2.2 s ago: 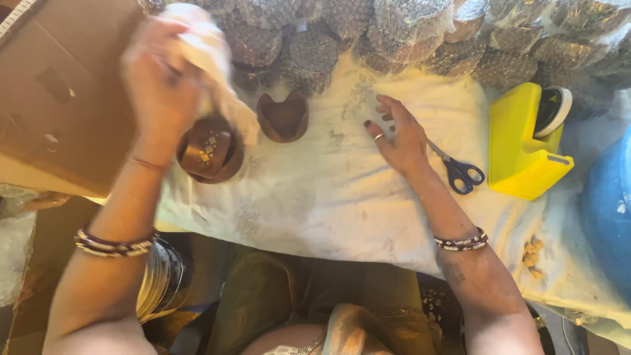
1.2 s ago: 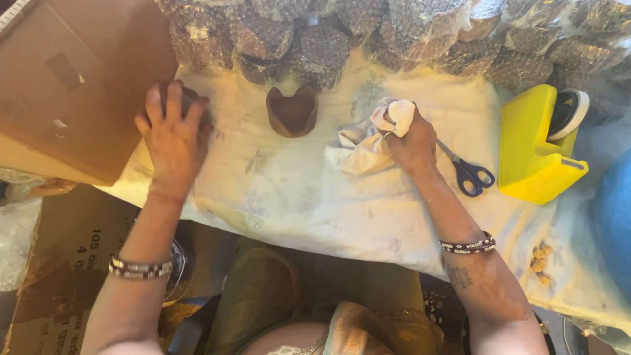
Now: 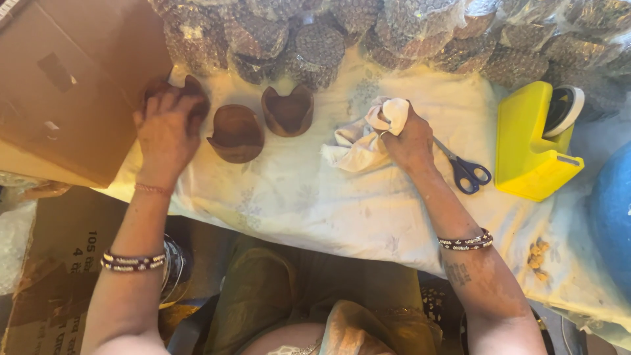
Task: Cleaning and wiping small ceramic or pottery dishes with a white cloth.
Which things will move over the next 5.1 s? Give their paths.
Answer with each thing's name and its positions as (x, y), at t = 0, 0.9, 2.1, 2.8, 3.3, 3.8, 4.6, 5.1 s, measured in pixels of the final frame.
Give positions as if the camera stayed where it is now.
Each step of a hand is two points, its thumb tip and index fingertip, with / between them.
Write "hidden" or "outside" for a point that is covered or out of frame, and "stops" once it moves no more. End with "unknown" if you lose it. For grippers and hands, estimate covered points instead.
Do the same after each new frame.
white cloth: (367, 136) (366, 138) (367, 139) (364, 139) (387, 126) (376, 116) (375, 110) (407, 108)
brown notched dish with inlay: (287, 109) (287, 109) (287, 109) (234, 117) (333, 126) hidden hidden (379, 139)
brown notched dish with inlay: (236, 133) (234, 120) (180, 77) (168, 83) stops
left hand: (200, 118)/(197, 101) (256, 146)/(233, 97) (186, 108)/(176, 97) (245, 139)/(240, 127) (332, 129)/(334, 127) (375, 128)/(384, 118) (376, 133)/(386, 112) (385, 162)/(391, 132)
right hand: (380, 129)/(389, 102) (380, 131)/(391, 107) (380, 133)/(390, 111) (383, 134)/(388, 109) (392, 123)/(403, 100) (364, 124)/(375, 101) (354, 129)/(370, 106) (405, 108)/(400, 104)

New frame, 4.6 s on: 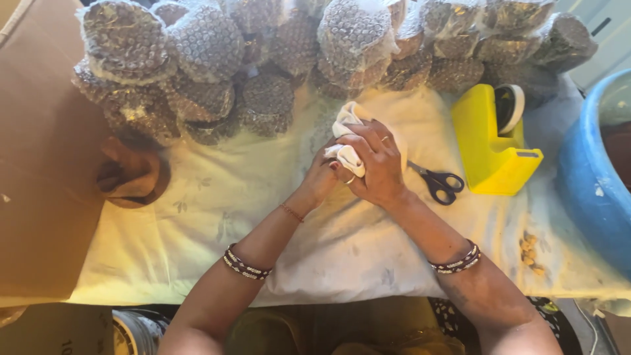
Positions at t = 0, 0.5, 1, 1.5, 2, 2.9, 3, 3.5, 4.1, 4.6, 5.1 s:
white cloth: (347, 141) (375, 128) (380, 125) (363, 136) (340, 147) (376, 126) (386, 127) (384, 119) (372, 128) (358, 129) (356, 135)
brown notched dish with inlay: hidden (357, 162) (363, 158) (347, 167) (347, 161) (348, 152) (348, 147) (359, 147) (348, 147) (343, 159) (346, 158)
left hand: (352, 156)/(356, 135) (368, 182)/(366, 152) (365, 193)/(369, 152) (362, 183)/(352, 163) (359, 182)/(356, 155) (358, 181)/(351, 159) (357, 176)/(350, 157) (369, 171)/(357, 137) (360, 169)/(360, 138) (357, 172)/(355, 157) (351, 148)/(351, 137)
right hand: (332, 163)/(341, 139) (373, 129)/(367, 126) (382, 122)/(375, 120) (356, 145)/(358, 132) (337, 173)/(334, 148) (363, 134)/(365, 119) (373, 124)/(367, 121) (375, 130)/(377, 115) (360, 139)/(364, 124) (354, 155)/(351, 131) (346, 152)/(359, 123)

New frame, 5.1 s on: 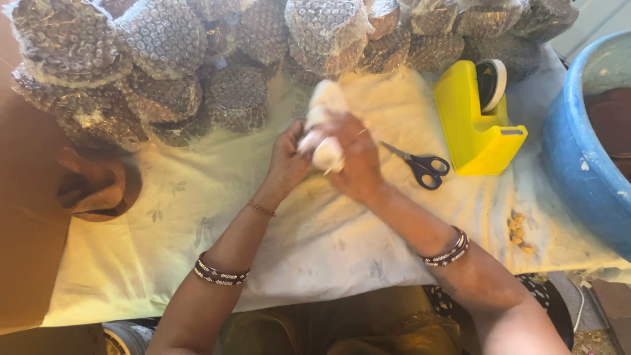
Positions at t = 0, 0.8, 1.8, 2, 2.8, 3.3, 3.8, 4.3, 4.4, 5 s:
white cloth: (325, 128) (337, 124) (361, 108) (363, 109) (363, 113) (341, 122) (339, 120) (334, 119) (332, 120) (343, 116)
brown notched dish with inlay: (322, 151) (326, 149) (348, 147) (341, 145) (335, 133) (314, 140) (306, 122) (302, 124) (299, 127) (304, 124)
left hand: (325, 141)/(324, 129) (333, 147)/(343, 137) (352, 164)/(353, 152) (345, 159)/(342, 147) (323, 134)/(325, 130) (290, 120)/(316, 112) (292, 116)/(286, 101) (297, 121)/(308, 106) (308, 130)/(304, 106) (312, 129)/(293, 99)
right hand: (316, 146)/(327, 115) (326, 137)/(330, 115) (375, 105)/(366, 97) (369, 116)/(358, 108) (365, 107)/(344, 104) (335, 132)/(338, 114) (335, 127)/(341, 108) (323, 141)/(336, 111) (321, 146)/(330, 116) (336, 127)/(337, 106)

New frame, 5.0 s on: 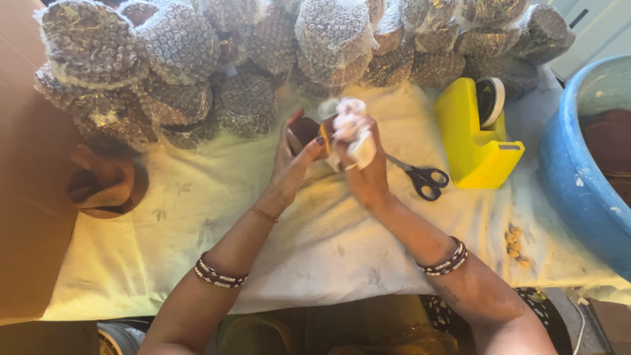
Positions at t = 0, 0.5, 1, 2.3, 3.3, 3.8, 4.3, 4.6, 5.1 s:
white cloth: (351, 130) (372, 121) (335, 136) (363, 131) (323, 138) (325, 130) (311, 138) (322, 148) (328, 152)
brown notched dish with inlay: (312, 136) (329, 130) (318, 155) (321, 130) (298, 119) (300, 119) (301, 120) (306, 123) (309, 122)
left hand: (320, 141)/(302, 111) (331, 152)/(317, 121) (325, 149)/(321, 143) (312, 134)/(320, 130) (288, 123)/(301, 113) (317, 142)/(325, 136) (301, 128)/(301, 126) (302, 129)/(306, 123) (308, 131)/(312, 124)
right hand: (344, 140)/(345, 119) (365, 118)/(364, 108) (328, 150)/(331, 124) (354, 126)/(345, 120) (325, 157)/(331, 124) (306, 172)/(327, 114) (317, 165)/(346, 119) (339, 235)/(349, 180) (477, 273)/(475, 261)

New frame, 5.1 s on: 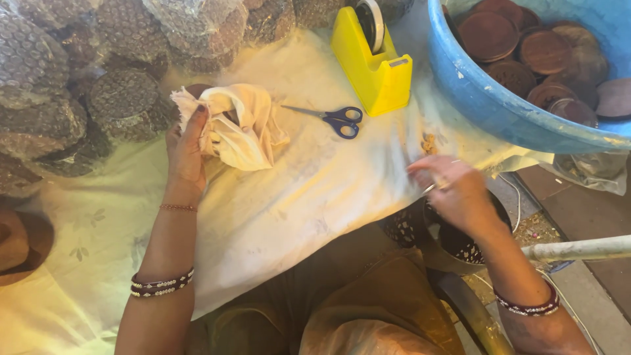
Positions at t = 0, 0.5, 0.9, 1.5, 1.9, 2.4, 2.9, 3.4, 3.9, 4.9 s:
white cloth: (235, 124) (238, 126) (242, 129) (239, 128) (241, 129) (249, 102) (221, 136) (263, 107) (224, 131) (228, 122)
brown notched dish with inlay: (201, 99) (204, 99) (204, 102) (196, 111) (199, 107) (201, 106) (203, 105) (229, 120) (187, 107) (249, 143)
left hand: (202, 108)/(207, 101) (208, 111)/(212, 106) (215, 113)/(215, 105) (210, 114)/(213, 103) (215, 115)/(218, 109) (220, 124)/(216, 97) (194, 112)/(217, 103) (239, 130)/(244, 116) (184, 109)/(194, 106) (262, 150)/(256, 132)
right hand: (408, 186)/(404, 177) (438, 157)/(440, 149) (379, 133)/(383, 125) outside/(194, 351) (202, 309)/(174, 285) (173, 161)/(132, 120) (238, 148)/(201, 101) (253, 94)/(247, 93) (235, 138)/(214, 101) (235, 122)/(219, 98)

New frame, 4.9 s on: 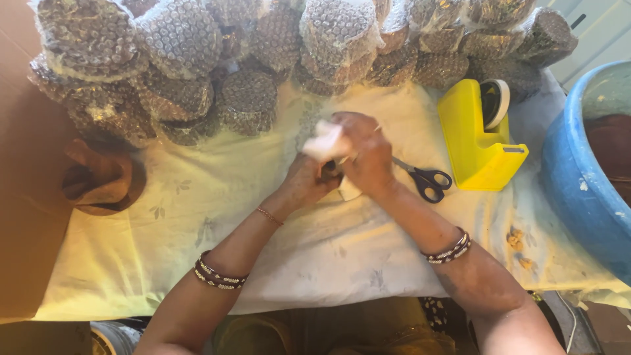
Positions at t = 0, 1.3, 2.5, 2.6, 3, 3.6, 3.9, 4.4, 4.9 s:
white cloth: (329, 148) (361, 142) (338, 188) (339, 190) (330, 188) (317, 180) (329, 161) (341, 128) (337, 142)
brown notched dish with inlay: (330, 168) (321, 131) (316, 149) (318, 148) (307, 140) (308, 137) (298, 138) (326, 154) (323, 163)
left hand: (340, 179)/(341, 160) (326, 143)/(297, 107) (304, 132)/(324, 123) (308, 134)/(320, 121) (295, 131)/(304, 107) (301, 131)/(306, 106) (288, 124)/(291, 108) (330, 157)/(321, 119) (333, 153)/(327, 120)
right hand: (334, 150)/(331, 125) (351, 128)/(346, 133) (332, 162)/(331, 152) (332, 161)/(332, 146) (326, 158)/(324, 142) (311, 169)/(313, 151) (343, 158)/(332, 132) (336, 149)/(335, 130) (341, 150)/(339, 134)

